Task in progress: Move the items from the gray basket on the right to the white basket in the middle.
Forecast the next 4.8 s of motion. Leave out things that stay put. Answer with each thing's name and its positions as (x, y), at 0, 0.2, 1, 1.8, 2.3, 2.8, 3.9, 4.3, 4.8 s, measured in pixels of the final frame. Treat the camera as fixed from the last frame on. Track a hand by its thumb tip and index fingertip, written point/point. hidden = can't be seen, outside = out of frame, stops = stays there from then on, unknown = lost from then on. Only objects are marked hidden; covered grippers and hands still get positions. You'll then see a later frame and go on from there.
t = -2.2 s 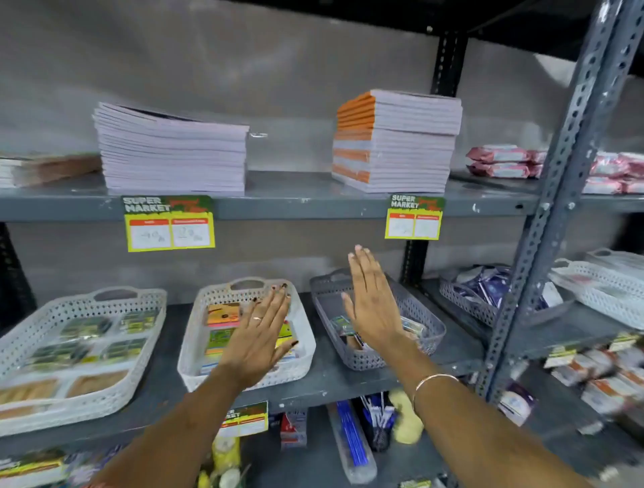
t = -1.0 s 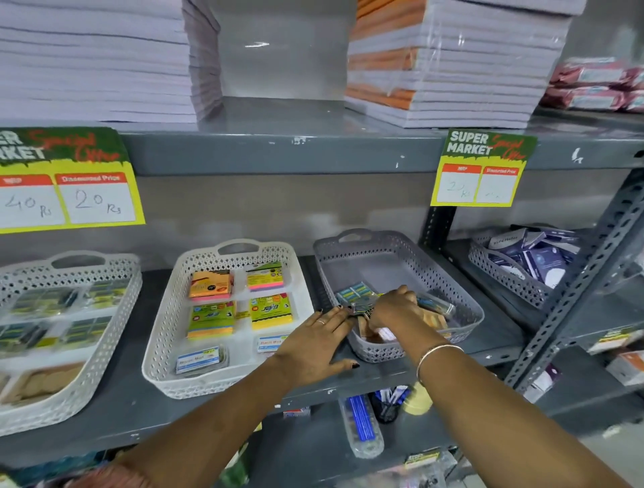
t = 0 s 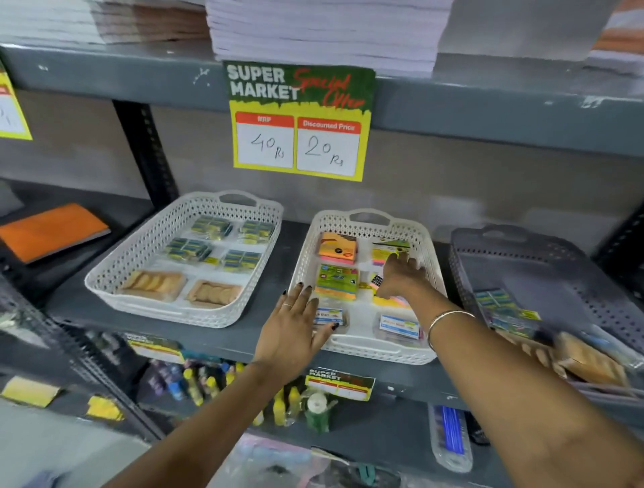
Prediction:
green and blue eraser pack: (497, 303) (497, 303) (497, 303) (490, 305) (481, 302) (497, 281) (231, 243) (230, 255) (230, 256)
left hand: (331, 318)/(315, 290) (332, 319)/(315, 286) (332, 325)/(317, 285) (472, 366)/(469, 314) (472, 370)/(466, 313) (470, 370)/(465, 314) (192, 300)/(190, 273) (194, 310)/(185, 292) (192, 299)/(192, 277)
right hand: (386, 294)/(398, 257) (388, 301)/(398, 266) (385, 305)/(375, 260) (513, 300)/(494, 286) (497, 310)/(481, 286) (490, 296)/(507, 277) (220, 256)/(240, 235) (223, 268)/(240, 247) (232, 267)/(240, 235)

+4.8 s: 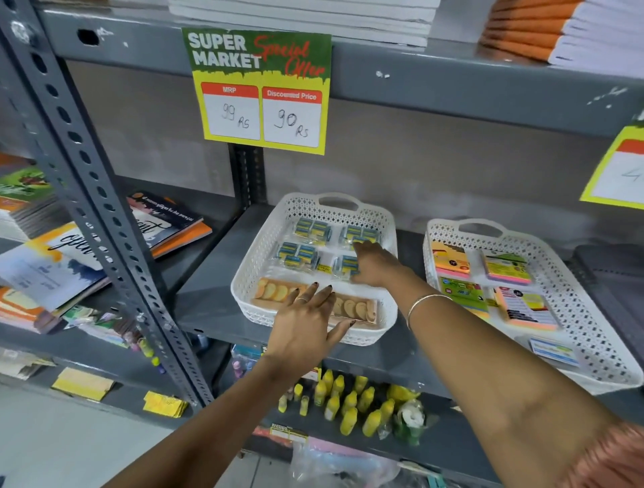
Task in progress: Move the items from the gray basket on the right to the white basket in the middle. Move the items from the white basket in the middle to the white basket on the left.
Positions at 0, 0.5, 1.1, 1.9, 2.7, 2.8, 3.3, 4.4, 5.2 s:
clear pin box with blue label: outside outside outside outside (559, 329) (550, 340) (549, 343) (569, 347) (569, 347)
light wooden box pack: outside outside outside outside outside outside outside outside (606, 255)
left hand: (349, 316)/(332, 290) (498, 344)/(487, 294) outside outside (545, 377)/(498, 323) (530, 372)/(494, 325) (532, 373)/(494, 323) outside (582, 360)/(554, 301)
right hand: (352, 277)/(355, 242) (508, 263)/(517, 238) outside outside (554, 344)/(542, 309) (551, 353)/(538, 318) (554, 360)/(538, 330) outside (617, 269)/(614, 244)

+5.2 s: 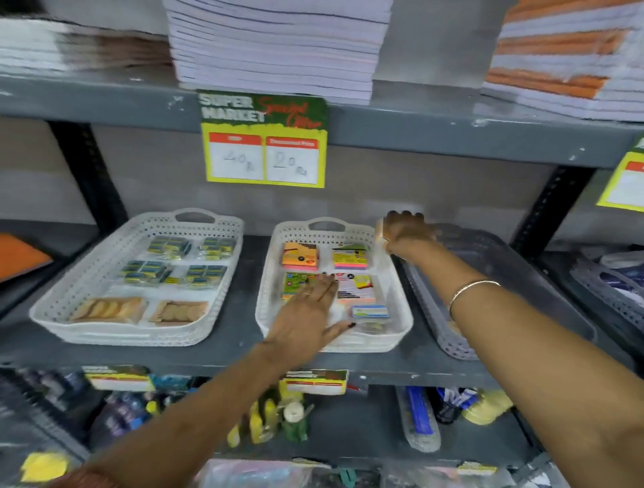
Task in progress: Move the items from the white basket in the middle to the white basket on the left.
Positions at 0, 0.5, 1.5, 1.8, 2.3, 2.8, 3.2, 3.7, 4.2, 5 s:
light wooden box pack: (383, 231) (188, 251) (174, 304) stops
wooden box of round slices: (473, 330) (473, 330) (473, 330) (473, 330) (473, 330) (463, 327) (454, 280) (224, 247) (116, 302) (108, 303)
left hand: (351, 318)/(337, 274) (144, 318)/(121, 286) (149, 314)/(123, 286) (245, 300)/(228, 266) (416, 343)/(413, 299) (433, 353)/(425, 304) (415, 334)/(405, 291) (122, 300)/(104, 267) (75, 320)/(65, 280) (127, 295)/(145, 255)
right hand: (393, 241)/(395, 222) (184, 271)/(188, 254) (172, 309)/(176, 262) (278, 268)/(288, 239) (436, 303)/(439, 286) (471, 334)/(453, 322) (453, 291)/(455, 284) (198, 259)/(212, 250) (91, 313)/(114, 297) (206, 260)/(224, 238)

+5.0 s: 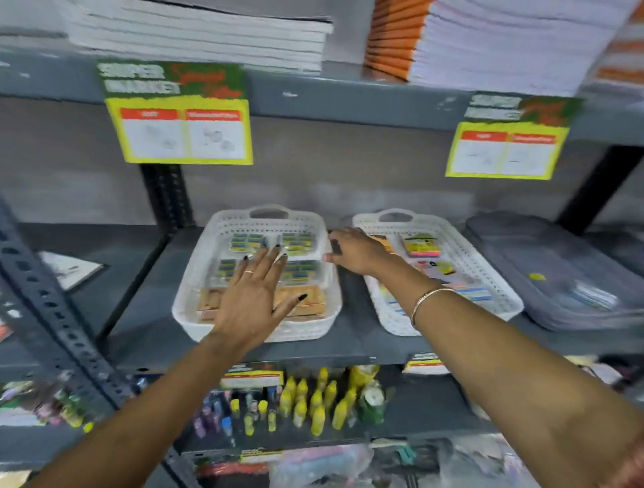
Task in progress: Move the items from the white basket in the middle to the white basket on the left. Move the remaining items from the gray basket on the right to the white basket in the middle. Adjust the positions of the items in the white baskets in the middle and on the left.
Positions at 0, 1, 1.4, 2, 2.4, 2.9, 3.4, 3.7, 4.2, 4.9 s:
clear pin box with blue label: (595, 295) (608, 291) (578, 295) (458, 241) (405, 296) (411, 299) (419, 300) (419, 301) (409, 300) (409, 300)
left hand: (305, 290)/(284, 252) (538, 338)/(528, 298) (542, 337)/(530, 294) (461, 314)/(404, 265) (436, 316)/(386, 274) (428, 300)/(393, 266) (410, 314)/(401, 293) (414, 314)/(406, 286) (394, 290)/(389, 253) (396, 287)/(395, 249)
right hand: (322, 255)/(329, 232) (588, 293)/(588, 280) (589, 297)/(587, 285) (457, 251)/(454, 231) (408, 305)/(389, 285) (416, 290)/(406, 266) (467, 311)/(446, 282) (460, 313)/(445, 285) (442, 291)/(420, 255) (434, 288)/(417, 252)

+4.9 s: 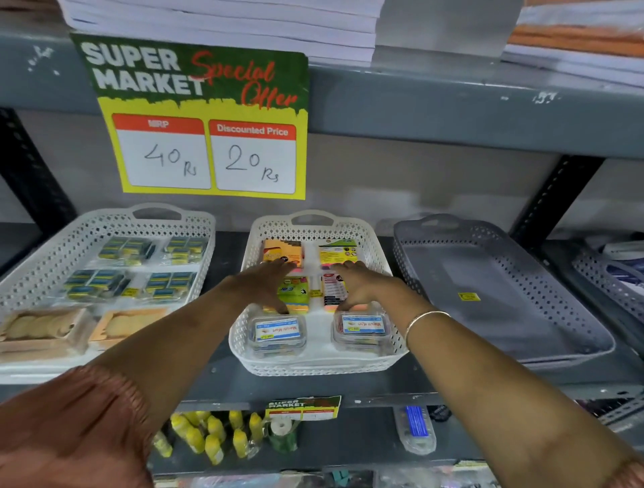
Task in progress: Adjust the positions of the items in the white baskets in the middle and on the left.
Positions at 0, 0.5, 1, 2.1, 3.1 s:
green and blue eraser pack: (168, 285) (168, 285) (168, 285) (164, 285) outside
wooden box of round slices: (42, 331) (42, 331) (75, 325) (31, 331) (31, 331)
left hand: (286, 308)/(295, 259) (113, 293)/(102, 234) (60, 348)/(87, 304) (91, 303)/(112, 266) unknown
right hand: (333, 309)/(326, 263) (166, 292)/(171, 251) (144, 347)/(146, 308) (170, 302)/(170, 268) unknown

